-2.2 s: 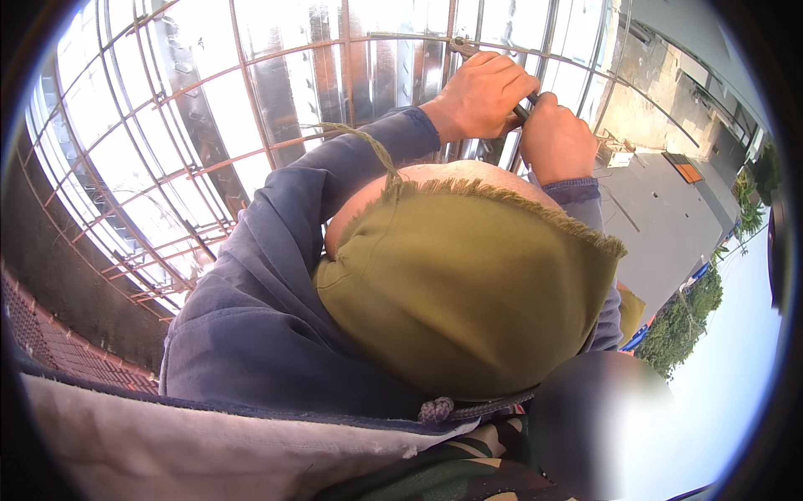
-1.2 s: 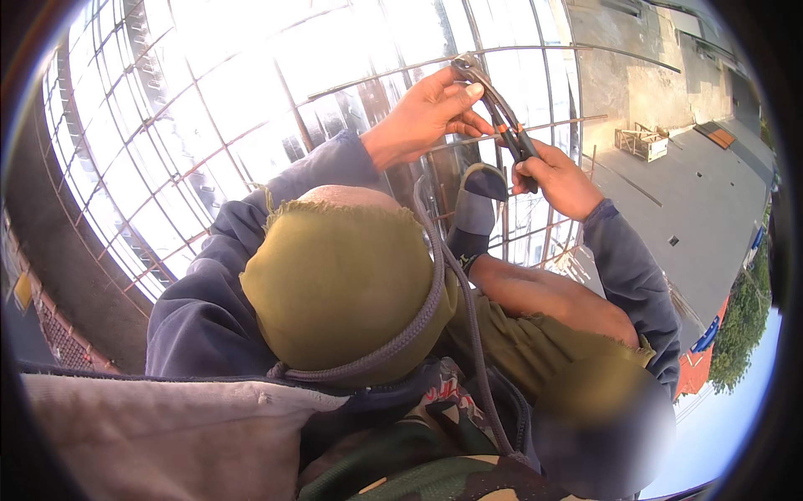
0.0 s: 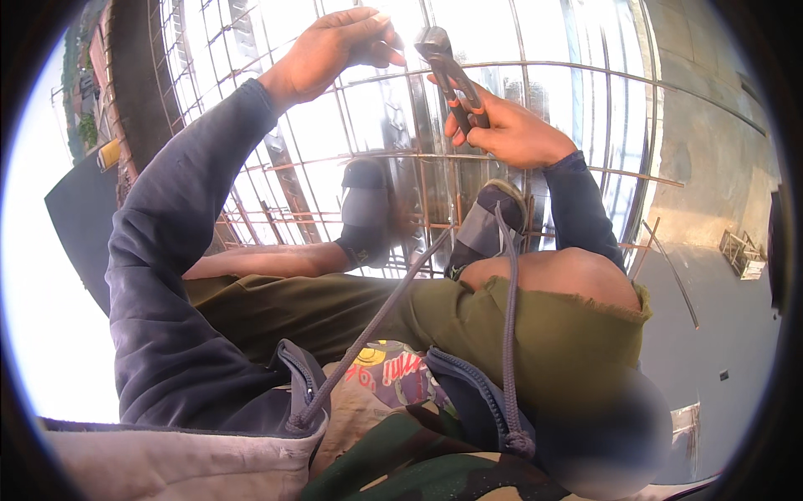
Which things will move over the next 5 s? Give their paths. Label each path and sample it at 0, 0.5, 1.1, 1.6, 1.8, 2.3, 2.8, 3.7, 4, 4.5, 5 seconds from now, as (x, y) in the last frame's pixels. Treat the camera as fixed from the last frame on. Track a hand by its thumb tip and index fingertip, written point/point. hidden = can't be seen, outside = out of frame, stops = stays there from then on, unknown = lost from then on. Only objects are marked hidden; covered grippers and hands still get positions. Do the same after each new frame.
metal tying pliers with black and orange handles: (455, 88) (388, 135) (411, 139) (411, 139) (411, 139) (411, 139) (411, 139) (411, 139) (411, 139) (417, 151) (416, 156)
left hand: (377, 16)/(390, 41) (348, 70)/(366, 73) (409, 72)/(399, 54) (408, 67)/(405, 56) (419, 58)/(420, 38) (428, 67)/(422, 61) (437, 79)/(435, 65) (447, 68)/(439, 54) (448, 59)/(449, 47) (419, 150)/(434, 124) (404, 143)/(427, 132)
right hand: (476, 134)/(438, 75) (399, 120)/(399, 116) (511, 122)/(500, 109) (488, 107)/(472, 95) (487, 102)/(471, 90) (471, 92)/(462, 84) (466, 82)/(463, 83) (473, 56)/(471, 51) (444, 96)/(435, 87) (486, 114)/(483, 105) (567, 192)/(566, 142)

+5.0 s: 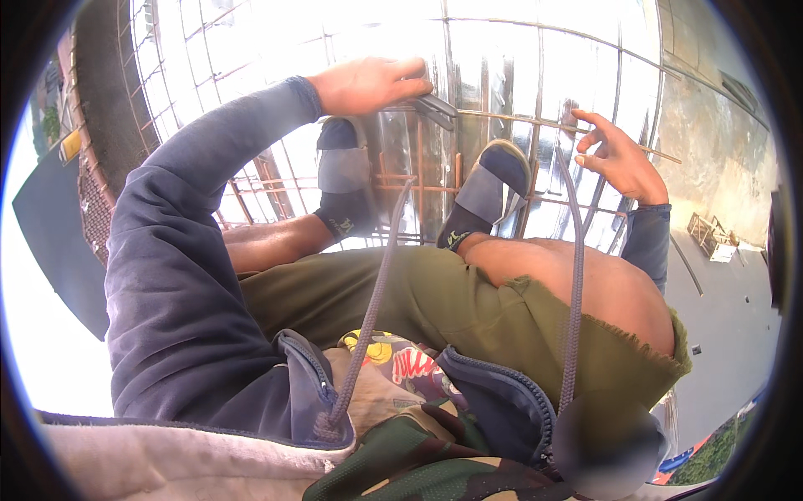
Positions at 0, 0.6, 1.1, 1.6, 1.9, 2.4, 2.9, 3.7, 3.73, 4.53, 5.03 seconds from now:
metal tying pliers with black and orange handles: (424, 104) (217, 148) (462, 5) (500, 15) (490, 25) (453, 47) (509, 50) (517, 35) (520, 37) (502, 32) (490, 28)
left hand: (397, 96)/(425, 85) (501, 15)/(573, 46) (486, 114)/(494, 87) (503, 46)/(518, 48) (502, 57)/(520, 59) (449, 78)/(454, 50) (521, 75)/(524, 56) (536, 68)/(550, 35) (540, 69)/(555, 29) outside outside
right hand: (575, 155)/(573, 105) outside (519, 74)/(502, 37) (526, 49)/(525, 18) (503, 64)/(510, 36) (471, 78)/(494, 85) (559, 80)/(568, 69) (579, 68)/(570, 47) (583, 68)/(573, 45) (542, 6)/(547, 1) (551, 65)/(555, 56)

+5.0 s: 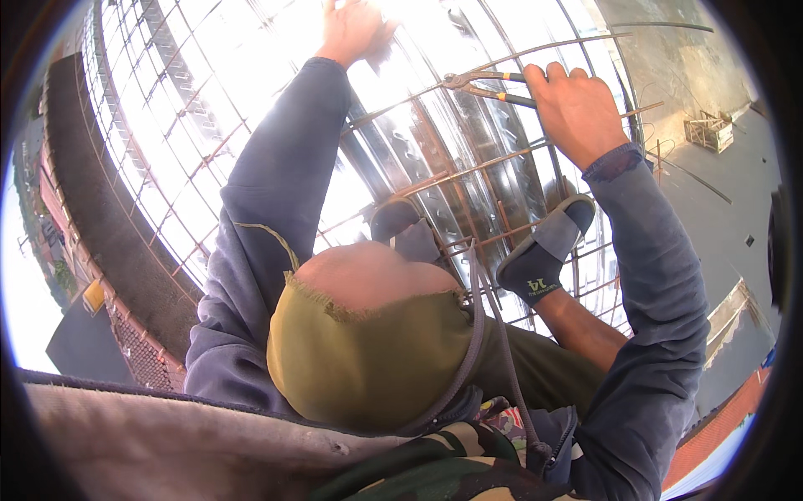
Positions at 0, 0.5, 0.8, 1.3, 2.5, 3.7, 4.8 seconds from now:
metal tying pliers with black and orange handles: (499, 86) (499, 91) (499, 90) (511, 76) (528, 88) (516, 110) (336, 94)
left hand: (405, 20)/(376, 15) (412, 15)/(390, 15) (414, 13)/(393, 18) (404, 22)/(384, 10) (525, 104)/(533, 69) (526, 128)/(526, 115) (295, 80)/(320, 58)
right hand: (545, 92)/(545, 82) (546, 100)/(545, 94) (548, 103)/(546, 97) (558, 67)/(543, 54) (559, 98)/(560, 89) (542, 146)/(563, 142) (548, 64)/(547, 70)

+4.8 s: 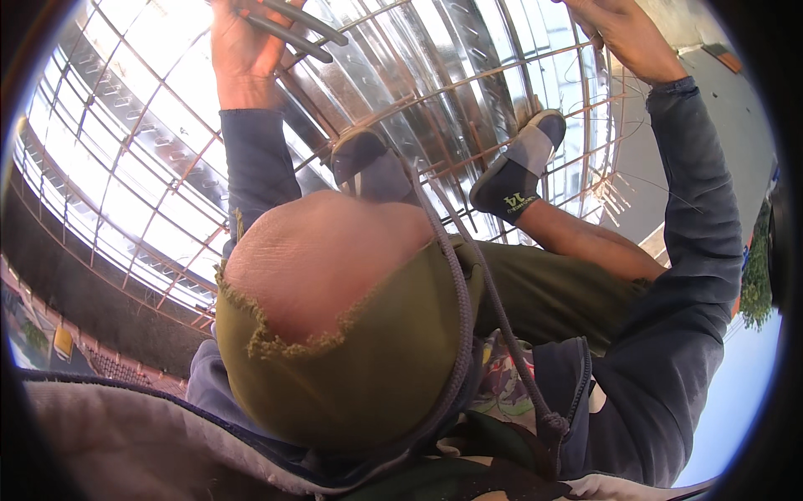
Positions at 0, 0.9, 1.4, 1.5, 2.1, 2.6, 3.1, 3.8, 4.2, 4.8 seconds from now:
metal tying pliers with black and orange handles: (279, 23) (270, 50) stops
thin tie wire: (659, 169) outside hidden hidden hidden outside outside outside outside outside
left hand: (228, 15)/outside outside outside outside outside outside (448, 45)/(423, 42) outside outside outside

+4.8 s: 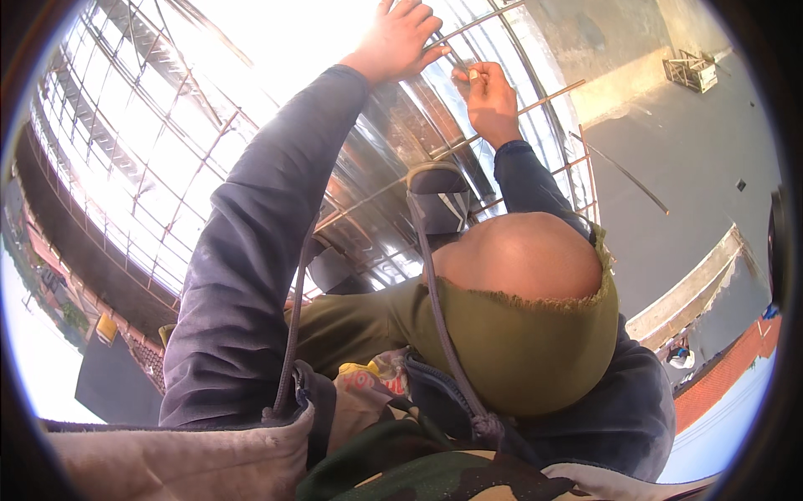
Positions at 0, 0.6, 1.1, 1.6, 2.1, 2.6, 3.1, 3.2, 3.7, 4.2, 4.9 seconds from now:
thin tie wire: (455, 63) (466, 56) (456, 45) (457, 37) (468, 45) (463, 46) (472, 40) (451, 30) (472, 26) (467, 48) (472, 51)
left hand: (446, 50)/(440, 28) (461, 60)/(439, 26) (453, 53)/(435, 20) (450, 45)/(437, 19) (463, 39)/(453, 20) (453, 43)/(446, 35) (472, 45)/(471, 36) (453, 37)/(454, 25) (470, 40)/(461, 38) (463, 42)/(460, 26) (459, 50)/(464, 24)
right hand: (476, 72)/(474, 71) (481, 60)/(477, 61) (455, 43)/(449, 43) (461, 40)/(452, 40) (475, 53)/(479, 55) (474, 55)/(474, 52) (469, 51)/(475, 50) (450, 34)/(458, 34) (478, 15)/(485, 9) (468, 67)/(468, 59) (482, 58)/(487, 58)

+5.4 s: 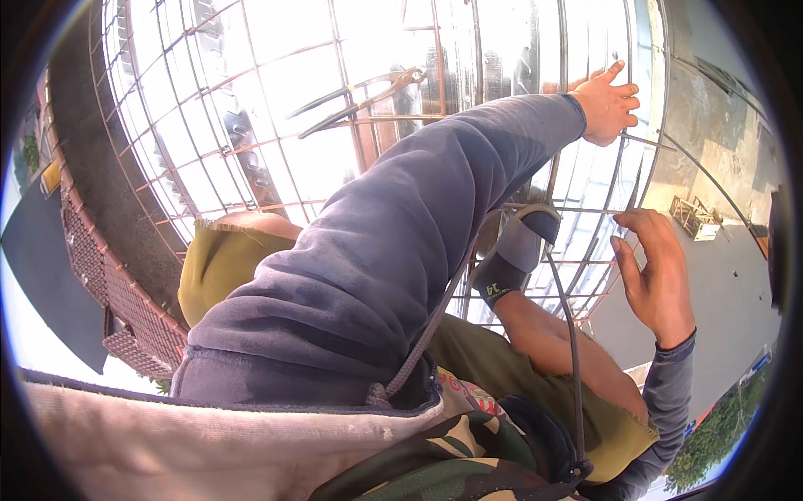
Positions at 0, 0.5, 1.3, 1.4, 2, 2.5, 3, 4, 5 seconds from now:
metal tying pliers with black and orange handles: (358, 100) (359, 102) (508, 214) (530, 235) (655, 182) (643, 173) (621, 199) (652, 185) (626, 199)
left hand: (612, 127)/(623, 114) (614, 141)/(623, 128) (615, 119)/(610, 113) (616, 126)/(610, 122) (606, 122)/(607, 120) (603, 113)/(604, 111) (608, 125)/(618, 119) (622, 136)/(638, 127) (623, 205)/(628, 205)
right hand: (621, 242)/(624, 221) (403, 174)/(402, 158) (450, 235)/(450, 235) (521, 252)/(533, 261) (657, 211)/(663, 205) (643, 198)/(654, 195) (605, 210)/(617, 206) (655, 210)/(663, 211) (613, 235)/(621, 231)

